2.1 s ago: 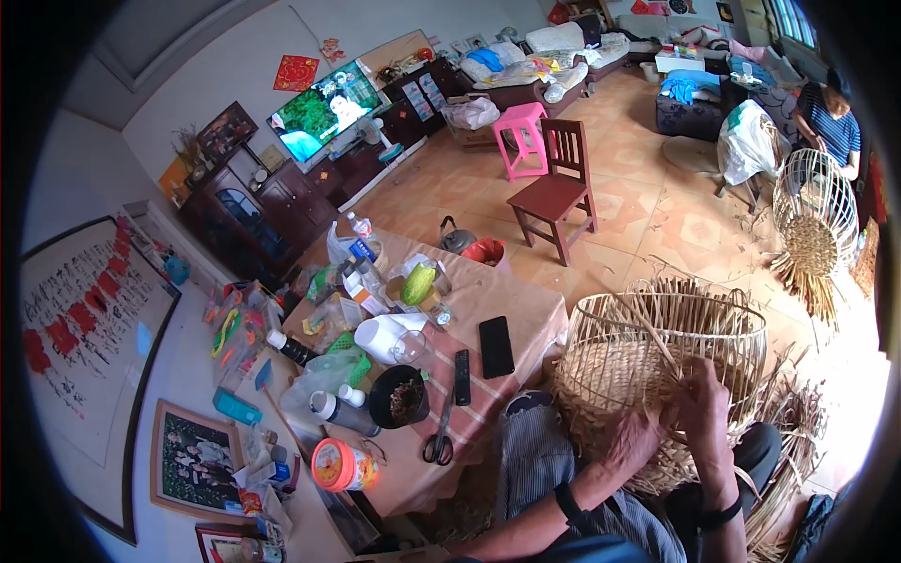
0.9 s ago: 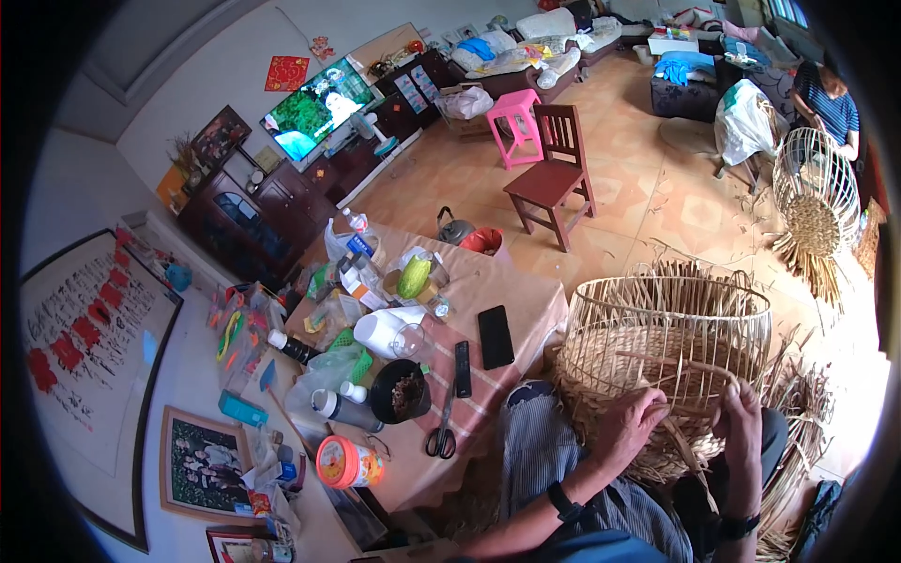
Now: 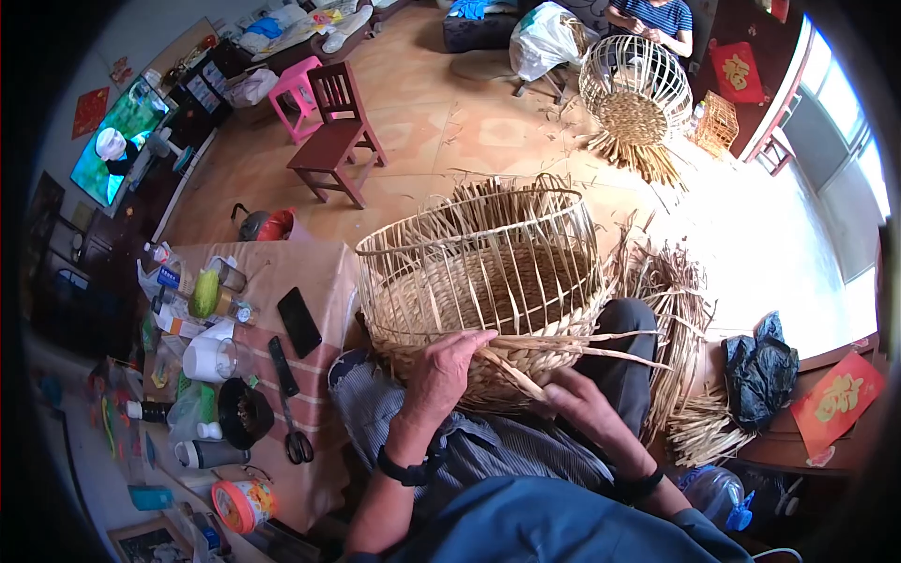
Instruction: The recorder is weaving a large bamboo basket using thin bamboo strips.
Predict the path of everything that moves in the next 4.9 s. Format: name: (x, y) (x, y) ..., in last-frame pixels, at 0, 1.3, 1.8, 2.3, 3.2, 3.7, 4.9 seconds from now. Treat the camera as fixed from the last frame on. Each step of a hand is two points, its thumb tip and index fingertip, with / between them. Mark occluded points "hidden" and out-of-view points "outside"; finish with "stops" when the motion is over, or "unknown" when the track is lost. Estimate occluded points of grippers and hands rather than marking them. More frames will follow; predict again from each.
large woven basket: (483, 296) (473, 292) (468, 297) (472, 296) (478, 294) (485, 294) (510, 273)
bunch of weaving strips: (542, 352) (544, 328) (499, 283) (494, 290) (524, 318) (532, 362) (522, 393)
left hand: (473, 346)/(492, 332) (494, 350)/(497, 335) (497, 333)/(489, 330) (496, 341)/(491, 333) (509, 344)/(500, 337) (492, 367)/(493, 332) (439, 346)/(439, 342)
right hand: (546, 387)/(537, 389) (497, 352)/(508, 346) (488, 287)/(496, 288) (494, 288)/(497, 288) (557, 359)/(562, 351) (561, 326)/(562, 348) (617, 355)/(618, 348)

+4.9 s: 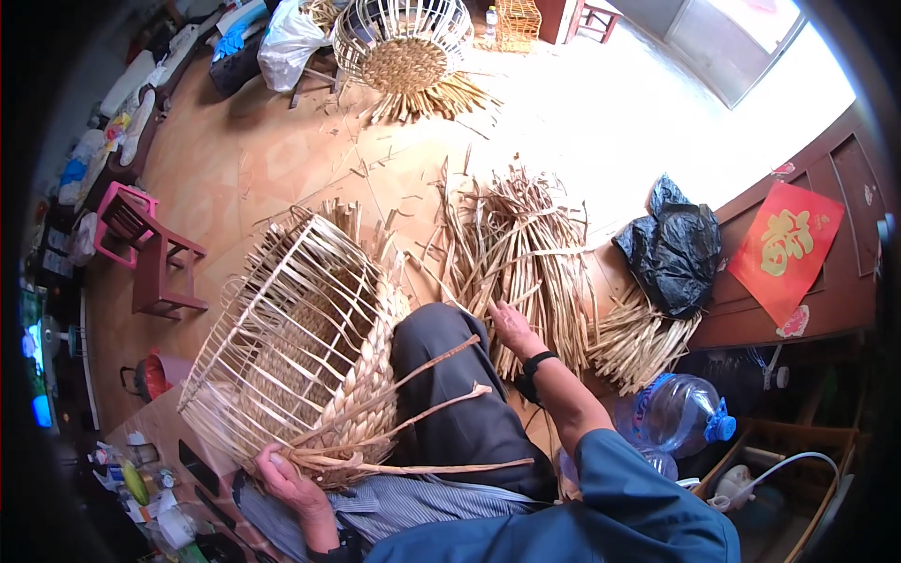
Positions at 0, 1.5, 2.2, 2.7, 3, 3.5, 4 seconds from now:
large woven basket: (298, 345) (270, 396) (269, 394) (264, 391) (274, 389) (265, 395) (267, 396)
bunch of weaving strips: (377, 450) (370, 429) (336, 425) (406, 396) (425, 392) (409, 396) (415, 395)
pale bamboo strip: (490, 289) (396, 369) (429, 398) (419, 394) (435, 396) (425, 404) (423, 401)
left hand: (272, 457)/(277, 447) (316, 424)/(315, 416) (311, 430)/(310, 427) (305, 435)/(301, 423) (318, 424)/(307, 416) (307, 440)/(297, 427) (306, 433)/(296, 422)
right hand: (494, 320)/(491, 312) (446, 332)/(430, 306) (328, 422)/(330, 413) (323, 424)/(335, 408) (335, 412)/(340, 403) (331, 424)/(333, 415) (327, 428)/(324, 418)

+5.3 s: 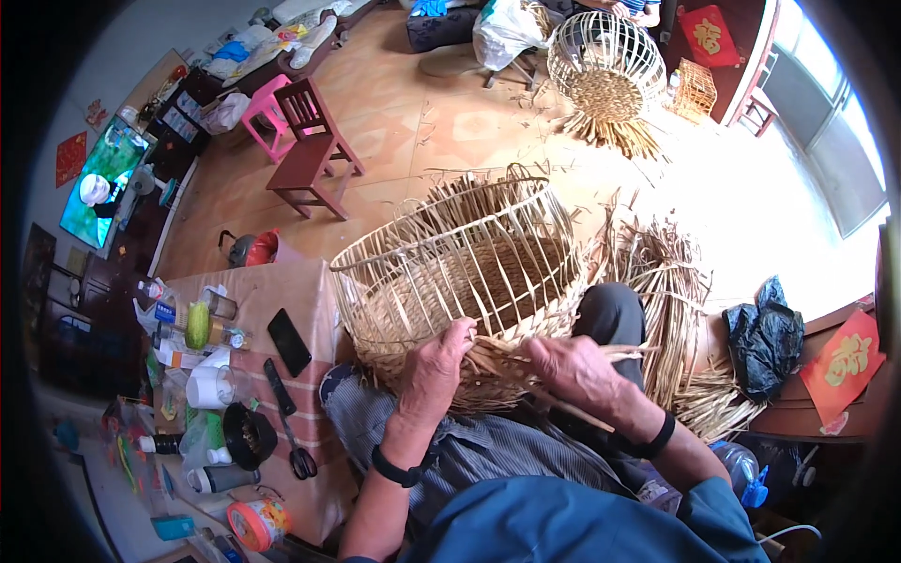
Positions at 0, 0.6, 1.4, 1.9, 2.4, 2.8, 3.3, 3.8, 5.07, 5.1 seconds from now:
bunch of weaving strips: (514, 359) (534, 347) (522, 308) (504, 291) (444, 268) (467, 270) (451, 269) (455, 248) (450, 253) (450, 254)
pale bamboo strip: (619, 352) (583, 341) hidden hidden hidden hidden hidden hidden hidden hidden
left hand: (468, 343)/(471, 325) (467, 340)/(474, 330) (479, 344)/(469, 340) (477, 336)/(477, 333) (489, 331)/(486, 328) (492, 330)/(491, 332) (490, 326)/(487, 329) (499, 328)/(490, 322) (491, 335)/(487, 327) (491, 335)/(488, 328)
right hand: (532, 372)/(538, 354) (509, 396)/(520, 374) (579, 285)/(541, 293) (488, 296)/(491, 304) (478, 307)/(489, 296) (481, 306)/(491, 294) (481, 302)/(487, 290) (481, 284)/(484, 277) (488, 292)/(498, 282) (487, 293)/(501, 285)

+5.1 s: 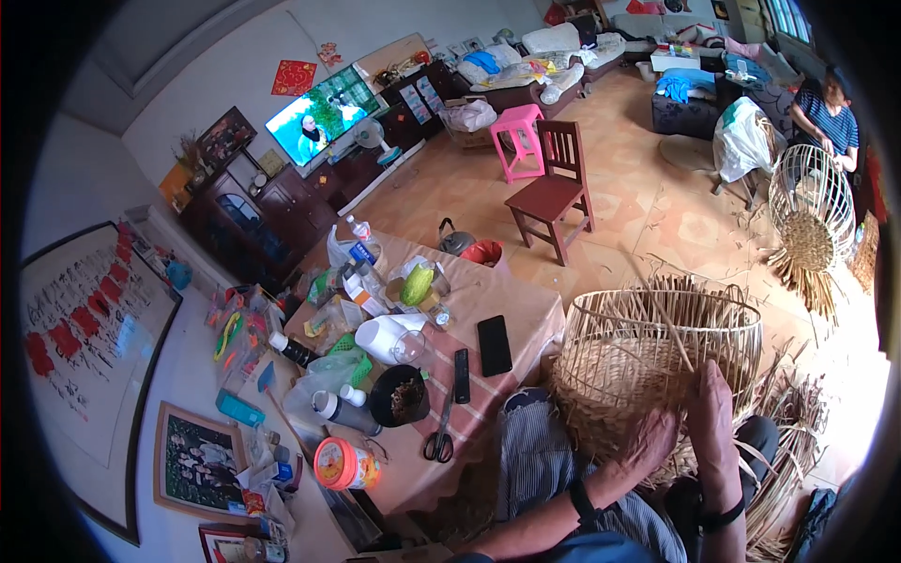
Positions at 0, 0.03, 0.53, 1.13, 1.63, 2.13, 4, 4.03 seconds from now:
bunch of weaving strips: (676, 341) (676, 341) (670, 348) (646, 342) (665, 368) (682, 415) (694, 453) (694, 453)
right hand: (688, 384)/(699, 380) (688, 385)/(700, 383) (698, 401)/(708, 400) (677, 392)/(679, 390) (691, 402)/(697, 410) (686, 442)/(690, 449) (740, 447)/(721, 447) (725, 455)/(709, 456)

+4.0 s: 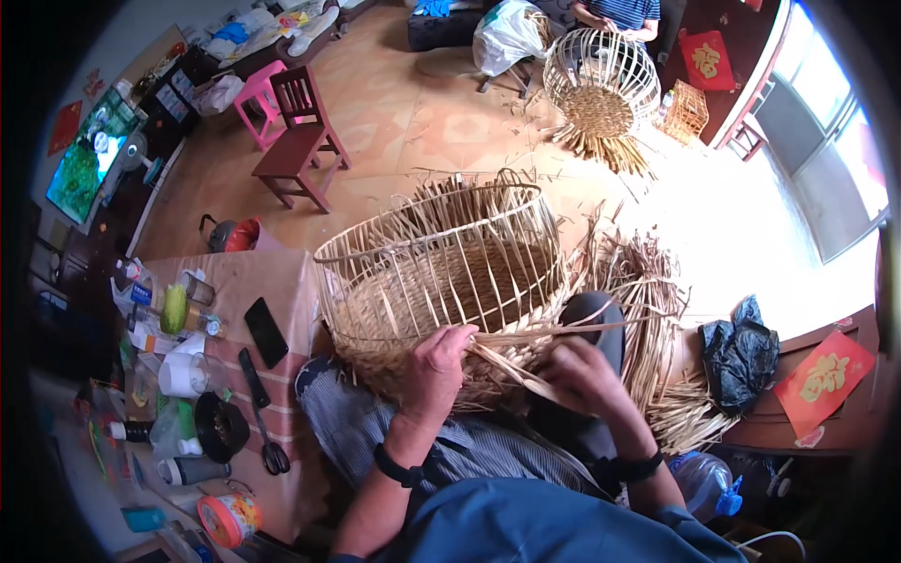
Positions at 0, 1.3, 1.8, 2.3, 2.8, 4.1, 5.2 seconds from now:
large woven basket: (442, 291) (472, 274) (469, 274) (478, 267) (473, 275) stops
bunch of weaving strips: (521, 359) (494, 404) (496, 416) (509, 404) (503, 399) (500, 424) (507, 399)
long tan bamboo strip: hidden (559, 298) (543, 294) (590, 328) (579, 351) (572, 385) hidden
left hand: (463, 341)/(472, 328) (407, 354)/(402, 344) (412, 363)/(399, 358) (429, 356)/(415, 352) (413, 349)/(411, 339) (420, 347)/(403, 345) (417, 344)/(415, 335)
right hand: (561, 348)/(544, 352) (557, 350)/(558, 346) (549, 352)/(551, 331) (614, 371)/(616, 368) (607, 394)/(610, 386) (634, 392)/(634, 396) (607, 374)/(612, 381)

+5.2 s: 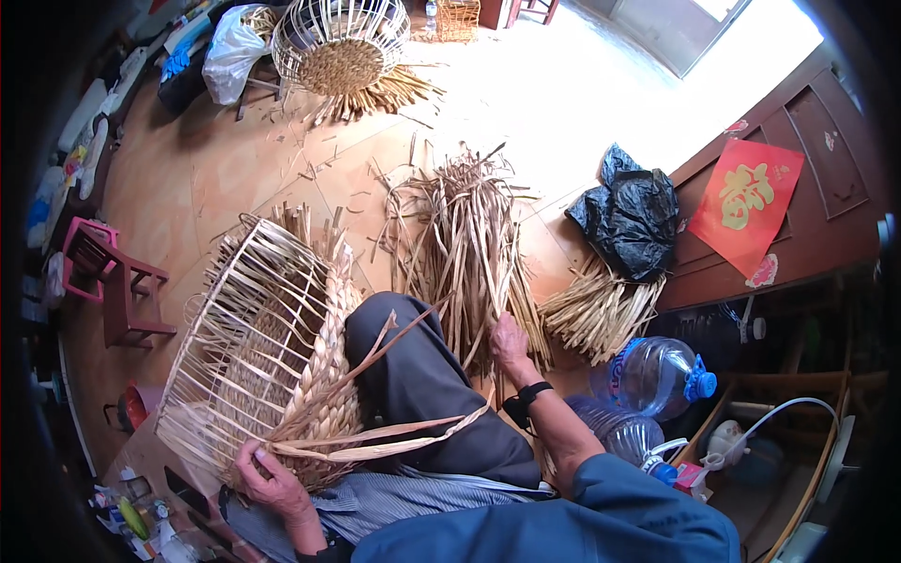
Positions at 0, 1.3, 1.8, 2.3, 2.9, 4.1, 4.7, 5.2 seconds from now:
large woven basket: (265, 352) (249, 365) (235, 387) (228, 394) (241, 397) (238, 397) (237, 398) (230, 406)
bunch of weaving strips: (369, 442) (360, 435) (340, 429) (290, 424) (399, 414) (402, 417) (399, 403) (352, 439)
pale bamboo strip: (501, 289) (539, 254) (401, 318) (384, 373) (380, 378) (385, 382) (385, 377) (352, 343)
left hand: (255, 451)/(252, 442) (261, 448)/(258, 438) (276, 438)/(265, 431) (280, 432)/(273, 428) (296, 426)/(286, 410) (281, 417)/(270, 403) (281, 426)/(273, 417) (273, 436)/(270, 428)
right hand: (488, 322)/(499, 323) (561, 285)/(560, 263) (445, 340)/(439, 335) (295, 431)/(291, 417) (300, 420)/(299, 414) (282, 404)/(283, 399) (298, 413)/(300, 408) (306, 408)/(291, 395)

